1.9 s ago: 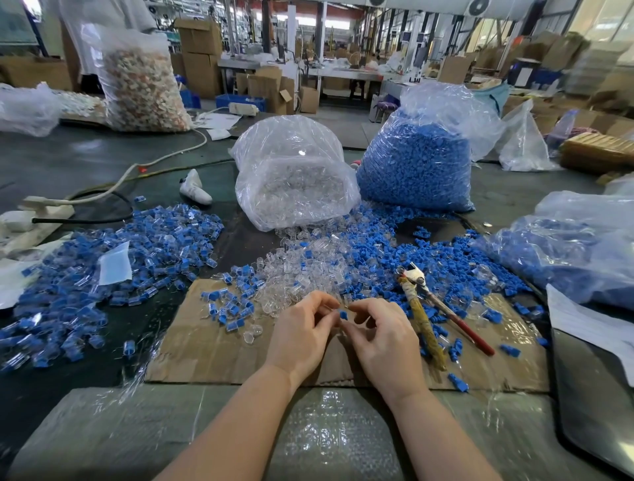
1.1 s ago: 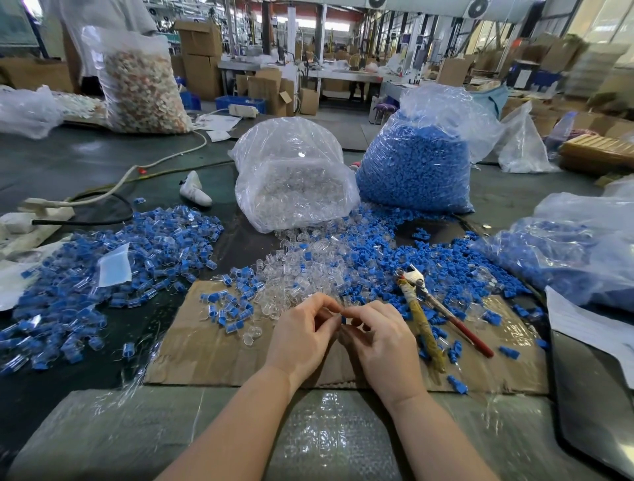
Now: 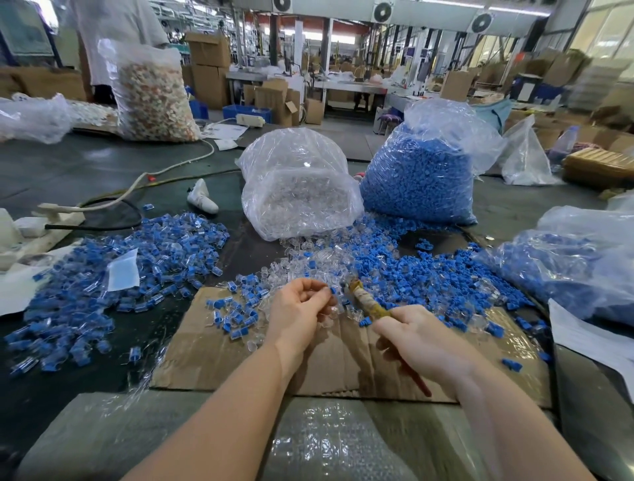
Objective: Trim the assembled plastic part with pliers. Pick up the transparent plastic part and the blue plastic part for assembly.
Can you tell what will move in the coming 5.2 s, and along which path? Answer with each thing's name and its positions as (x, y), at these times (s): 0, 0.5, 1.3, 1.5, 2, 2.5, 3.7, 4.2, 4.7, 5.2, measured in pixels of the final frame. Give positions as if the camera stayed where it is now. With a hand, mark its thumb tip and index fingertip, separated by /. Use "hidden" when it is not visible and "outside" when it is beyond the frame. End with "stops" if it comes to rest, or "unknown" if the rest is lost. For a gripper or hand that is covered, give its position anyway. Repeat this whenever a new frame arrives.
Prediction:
pliers with red and yellow handles: (384, 325) (372, 332) (374, 329) (393, 319) (426, 319) (436, 321) stops
blue and clear plastic part: (332, 300) (328, 291) (330, 291) (293, 285) hidden hidden hidden hidden hidden hidden
left hand: (327, 293)/(329, 288) (321, 291)/(324, 288) (323, 290)/(326, 287) (289, 279)/(293, 280) (251, 281)/(251, 271) (325, 305)/(328, 295) (341, 322)/(344, 320) stops
right hand: (372, 324)/(377, 338) (380, 353)/(367, 343) (371, 354)/(363, 345) (384, 339)/(385, 304) (403, 318)/(435, 291) (388, 311)/(388, 290) (356, 322)/(354, 324) (357, 327)/(350, 316) (355, 329)/(355, 327) (357, 328)/(354, 326)

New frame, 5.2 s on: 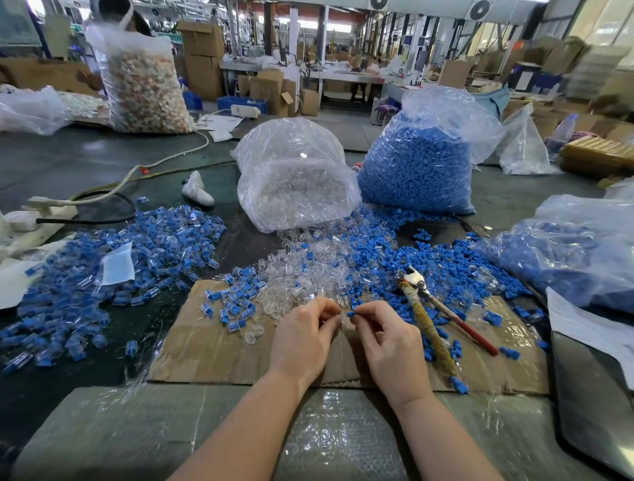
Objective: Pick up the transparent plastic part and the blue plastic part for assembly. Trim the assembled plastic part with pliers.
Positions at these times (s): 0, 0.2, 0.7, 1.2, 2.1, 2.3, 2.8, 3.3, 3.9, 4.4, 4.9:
pliers with red and yellow handles: (435, 311) (435, 311) (435, 311) (435, 311) (427, 306) (428, 308) (379, 320) (370, 325) stops
small blue plastic part: (351, 313) (346, 316) (346, 318) (346, 320) (347, 321) (346, 321) (332, 289) (324, 284) stops
small transparent plastic part: (342, 315) (340, 316) (341, 319) (342, 319) (342, 319) (341, 319) (327, 292) (320, 286) stops
left hand: (340, 314)/(344, 310) (340, 315)/(345, 315) (340, 320)/(346, 318) (341, 316)/(349, 314) (346, 318)/(348, 316) (345, 318)/(349, 316) (325, 290)/(327, 286) (315, 284)/(318, 282) (316, 286)/(321, 283) (319, 290)/(323, 289) (320, 284)/(323, 284)
right hand: (356, 318)/(353, 316) (350, 319)/(351, 322) (346, 323)/(354, 331) (340, 329)/(341, 313) (414, 308)/(450, 298) (418, 318)/(446, 314) (365, 325)/(375, 337) (373, 347)/(360, 345) (375, 340)/(363, 337) (373, 336)/(368, 346) (374, 343)/(366, 344)

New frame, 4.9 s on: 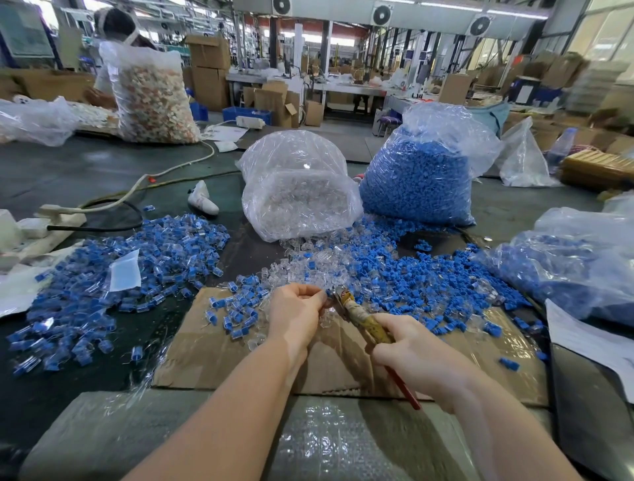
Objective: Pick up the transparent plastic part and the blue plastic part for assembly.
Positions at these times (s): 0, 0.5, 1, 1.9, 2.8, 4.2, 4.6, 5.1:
pliers with red and yellow handles: (371, 332) (417, 318) (416, 314) (426, 320) stops
left hand: (322, 293)/(325, 293) (240, 278)/(247, 273) (321, 304)/(326, 295) (330, 317)/(338, 299) (342, 321)/(345, 304) (340, 322)/(343, 315) (344, 326)/(348, 324) (342, 322)/(346, 320)
right hand: (373, 352)/(366, 352) (396, 318)/(422, 288) (397, 318)/(426, 291) (364, 317)/(353, 313) (359, 329)/(364, 331) (352, 328)/(350, 322) (350, 330)/(350, 327) (344, 332)/(344, 319)

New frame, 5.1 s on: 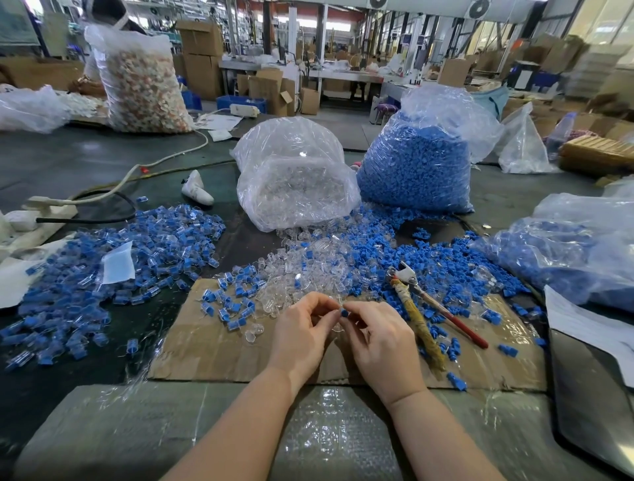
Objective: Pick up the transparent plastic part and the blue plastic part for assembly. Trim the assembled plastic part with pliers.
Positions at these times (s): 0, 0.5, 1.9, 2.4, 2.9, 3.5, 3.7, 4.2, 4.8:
pliers with red and yellow handles: (426, 308) (426, 308) (369, 318) (367, 322) (372, 318) (424, 308) (423, 307) (432, 309) (432, 309)
small blue plastic part: (345, 312) (343, 314) (326, 282) (327, 284) (325, 282) hidden hidden hidden hidden
small transparent plastic part: (340, 313) (339, 314) (322, 284) (323, 286) (321, 284) hidden hidden hidden hidden
left hand: (340, 311)/(345, 309) (340, 313)/(345, 309) (322, 285)/(322, 285) (319, 285)/(321, 282) (316, 283)/(317, 280) (235, 274)/(240, 265) (263, 279)/(267, 270) (342, 304)/(336, 294) (346, 313)/(347, 299)
right hand: (343, 321)/(342, 309) (334, 318)/(338, 308) (368, 333)/(372, 336) (375, 344)/(367, 338) (360, 345)/(348, 329) (401, 309)/(435, 285) (402, 306)/(436, 283) (376, 302)/(387, 287) (355, 310)/(355, 310)

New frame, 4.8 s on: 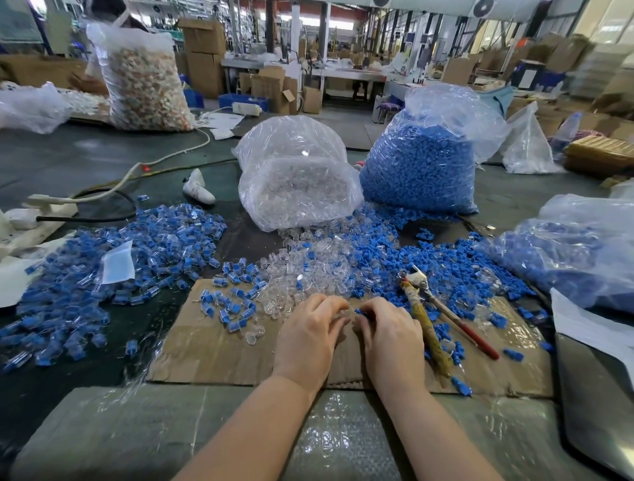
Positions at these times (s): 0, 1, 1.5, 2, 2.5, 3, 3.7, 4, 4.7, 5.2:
pliers with red and yellow handles: (435, 312) (435, 312) (435, 312) (435, 312) (435, 312) (435, 312) (426, 304) (418, 304) (371, 325) (373, 323)
small blue plastic part: (359, 311) (355, 317) (345, 315) (347, 320) (347, 321) (346, 321) (342, 318) (340, 309) (328, 286) (329, 282)
small transparent plastic part: (348, 313) (346, 320) (337, 312) (342, 318) (343, 319) (342, 319) (338, 316) (336, 308) (324, 287) (325, 284)
left hand: (348, 316)/(349, 301) (346, 319)/(346, 307) (334, 312)/(342, 307) (342, 318)/(348, 316) (341, 318)/(348, 314) (342, 319)/(346, 315) (339, 316)/(341, 313) (336, 308)/(336, 305) (323, 285)/(323, 284) (325, 284)/(326, 281)
right hand: (357, 312)/(358, 312) (366, 319)/(356, 308) (349, 320)/(354, 326) (345, 323)/(354, 332) (342, 329)/(343, 313) (337, 326)/(343, 314) (409, 312)/(450, 294) (408, 305)/(430, 306) (372, 351)/(373, 342) (376, 337)/(374, 339)

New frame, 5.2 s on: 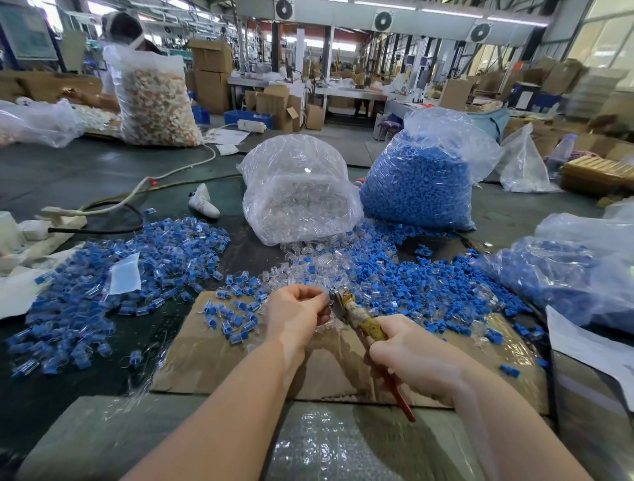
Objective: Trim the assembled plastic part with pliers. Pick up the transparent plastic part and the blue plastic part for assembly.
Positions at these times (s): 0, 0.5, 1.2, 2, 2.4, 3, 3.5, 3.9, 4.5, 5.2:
pliers with red and yellow handles: (371, 336) (369, 333) (361, 332) (407, 325) (405, 323) (420, 331) stops
left hand: (325, 298)/(326, 294) (320, 292)/(322, 290) (318, 290)/(320, 289) (251, 291)/(260, 276) (327, 314)/(328, 303) (325, 323)/(331, 296) (325, 322)/(334, 306) (328, 325)/(336, 309) (330, 322)/(336, 315) (337, 329)/(343, 322)
right hand: (374, 351)/(372, 352) (363, 363)/(349, 339) (362, 360)/(345, 351) (388, 329)/(413, 305) (384, 323)/(416, 297) (371, 308)/(358, 272) (374, 314)/(360, 314) (362, 327)/(363, 332) (351, 333)/(347, 327) (345, 336)/(345, 333)

